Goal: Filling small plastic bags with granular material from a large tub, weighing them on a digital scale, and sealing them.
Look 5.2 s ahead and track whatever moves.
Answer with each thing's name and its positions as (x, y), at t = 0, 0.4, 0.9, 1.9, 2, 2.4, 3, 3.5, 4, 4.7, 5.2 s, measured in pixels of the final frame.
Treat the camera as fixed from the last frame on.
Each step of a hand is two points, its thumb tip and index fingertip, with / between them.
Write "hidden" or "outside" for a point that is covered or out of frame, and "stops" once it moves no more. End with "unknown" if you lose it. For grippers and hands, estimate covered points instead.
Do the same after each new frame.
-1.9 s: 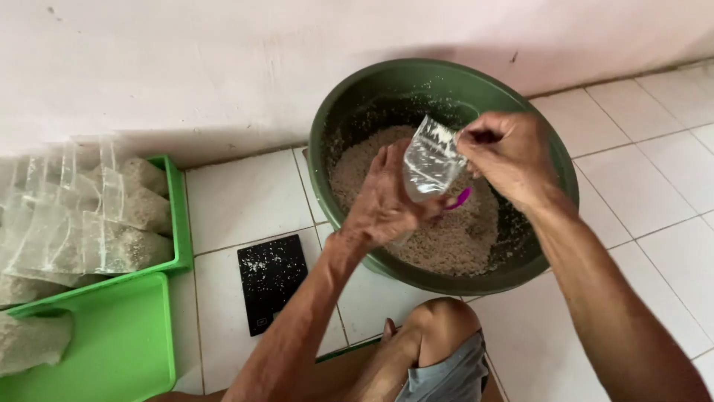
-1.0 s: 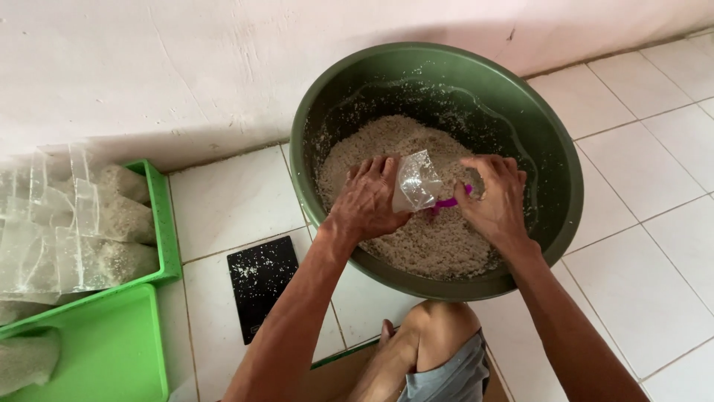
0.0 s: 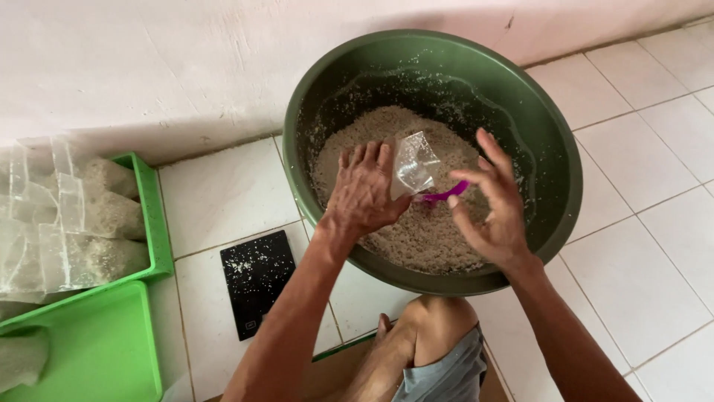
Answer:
clear plastic bag: (413, 168) (401, 170) (397, 173) (368, 137) (358, 137) (351, 136) (361, 141) (385, 158) (389, 167) (387, 160) (375, 156)
purple plastic spoon: (442, 195) (442, 195) (442, 195) (429, 198) (431, 197) (445, 183) (405, 198) (450, 170) (452, 142) (395, 146) (429, 115)
left hand: (411, 197)/(392, 147) (364, 193)/(406, 127) (434, 146)/(396, 117) (397, 160)/(340, 97) (391, 163)/(334, 102) (385, 161)/(332, 102) (386, 167)/(339, 101) (387, 192)/(365, 120) (395, 199)/(374, 131) (394, 188)/(378, 131) (390, 175)/(369, 126)
right hand: (451, 201)/(449, 178) (452, 183)/(459, 185) (432, 167)/(438, 151) (450, 210)/(444, 194) (444, 205)/(448, 198) (480, 202)/(477, 175) (409, 203)/(404, 203) (488, 170)/(476, 170) (499, 138)/(491, 137) (423, 148)/(424, 146) (476, 124)/(475, 112)

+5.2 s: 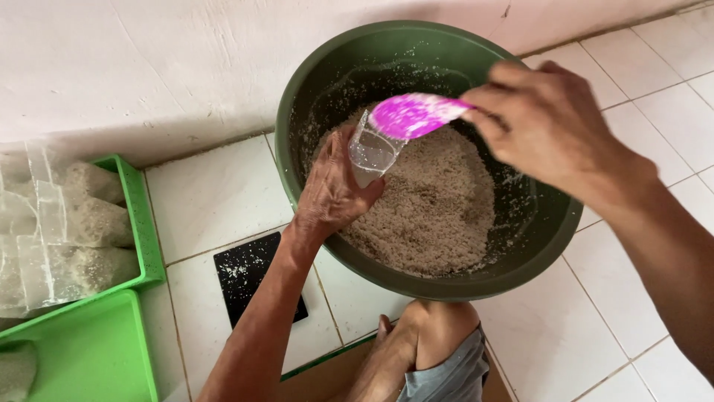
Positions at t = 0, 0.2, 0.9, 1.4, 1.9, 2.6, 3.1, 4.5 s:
purple plastic spoon: (430, 113) (469, 122) (413, 213) (431, 198) (464, 109) (398, 131) (417, 115) (442, 166)
right hand: (476, 119)/(475, 106) (514, 130)/(508, 123) (428, 211)/(423, 205) (438, 196)/(437, 204) (513, 102)/(513, 107) (437, 119)/(441, 124) (475, 125)/(462, 102) (474, 158)/(470, 162)

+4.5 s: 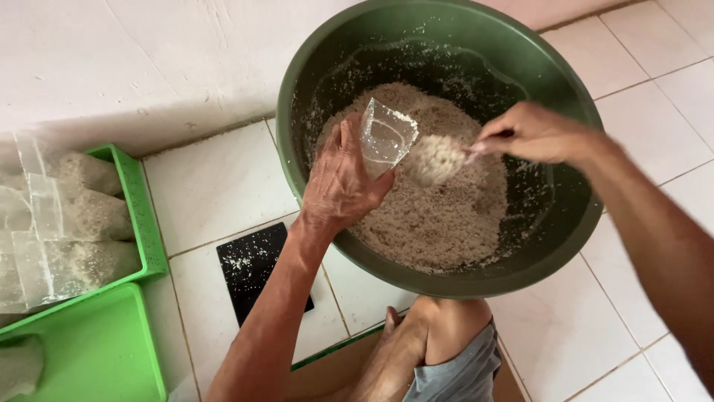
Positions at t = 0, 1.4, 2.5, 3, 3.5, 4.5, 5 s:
purple plastic spoon: (452, 156) (381, 128) (437, 203) (470, 115) (404, 123) (445, 171) (404, 212)
right hand: (487, 149)/(482, 153) (453, 132)/(424, 111) (443, 201)/(439, 201) (524, 107)/(515, 110) (429, 106)/(438, 108) (474, 164)/(475, 164) (415, 207)/(424, 204)

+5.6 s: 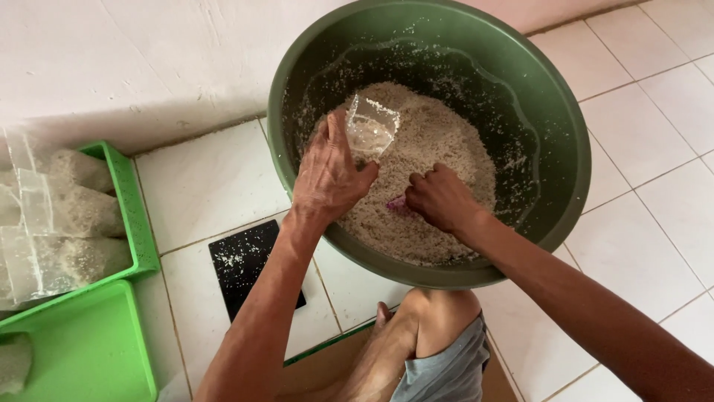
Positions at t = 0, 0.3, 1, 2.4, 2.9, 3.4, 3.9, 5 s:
clear plastic bag: (369, 130) (367, 129) (372, 126) (419, 98) (410, 109) (410, 145) (403, 162) (413, 141)
purple plastic spoon: (398, 202) (415, 194) (422, 185) stops
left hand: (378, 163)/(337, 108) (375, 163)/(345, 113) (381, 161)/(354, 113) (434, 166)/(394, 120) (427, 148)/(386, 127) (365, 127)/(349, 103) (373, 135)/(351, 94) (428, 168)/(421, 136)
right hand: (417, 199)/(421, 197) (437, 178)/(441, 178) (438, 153)/(437, 123) (449, 65)/(458, 71) (435, 95)/(443, 99) (435, 120)/(428, 127) (424, 137)/(423, 145) (484, 72)/(518, 76)

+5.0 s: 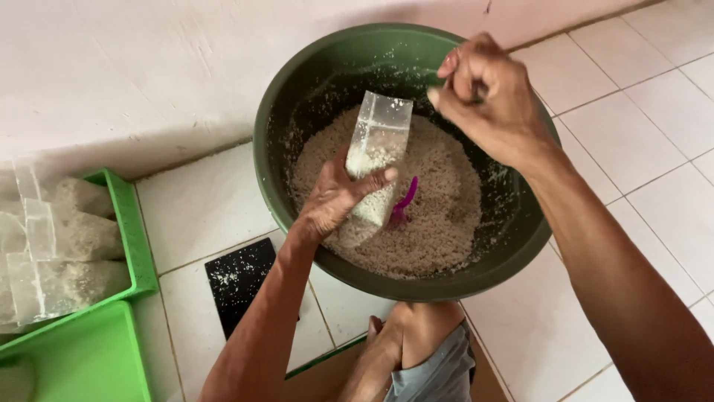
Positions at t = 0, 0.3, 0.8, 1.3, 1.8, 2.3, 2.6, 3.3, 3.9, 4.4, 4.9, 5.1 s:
clear plastic bag: (376, 160) (378, 157) (379, 152) (382, 124) (363, 124) (266, 195) (208, 230) (218, 276) (235, 268) stops
left hand: (390, 185)/(384, 154) (396, 181)/(372, 154) (398, 188)/(365, 161) (399, 187)/(365, 152) (388, 196)/(340, 139) (302, 295)/(237, 203) (233, 299)/(170, 247) (231, 302)/(195, 283) (244, 291)/(209, 273) (210, 303)/(174, 278) (85, 353)/(97, 338) (85, 349)/(101, 333)
right hand: (436, 93)/(465, 97) (424, 157)/(426, 135) (404, 127)/(417, 98) (405, 105)/(411, 108) (403, 91)/(410, 88) (246, 166)/(242, 172) (178, 245)/(164, 258) (202, 278)/(202, 283) (229, 273)/(213, 258) (244, 262)/(251, 241) (298, 268)/(295, 257) (297, 265)/(294, 256)

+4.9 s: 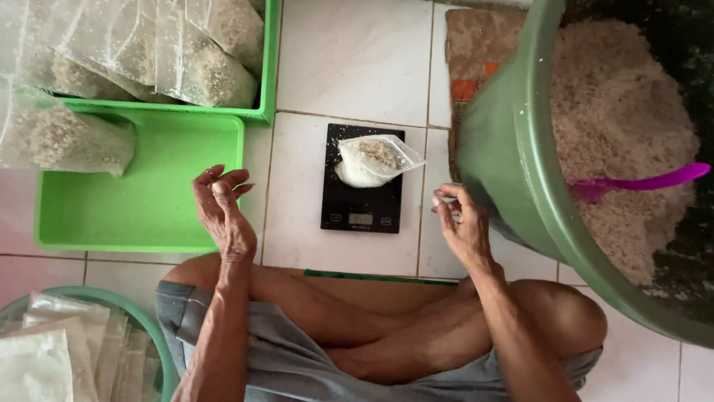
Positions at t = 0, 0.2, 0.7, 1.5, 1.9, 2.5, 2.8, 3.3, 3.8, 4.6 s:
clear plastic bag: (374, 161) (374, 161) (374, 161) (368, 172) (498, 205) (606, 147) (590, 145) (573, 150) (574, 151) (600, 128)
left hand: (216, 184)/(220, 168) (219, 181)/(227, 166) (233, 175)/(240, 165) (354, 219)/(302, 172) (545, 313)/(496, 169) (679, 213)/(619, 144) (670, 215)/(605, 154) (655, 201)/(595, 155) (633, 193)/(583, 151) (636, 227)/(614, 124)
right hand: (439, 202)/(441, 188) (439, 198)/(440, 186) (433, 197)/(434, 186) (378, 185)/(384, 190) (586, 247)/(613, 237) outside outside outside/(699, 181) outside/(694, 186) outside

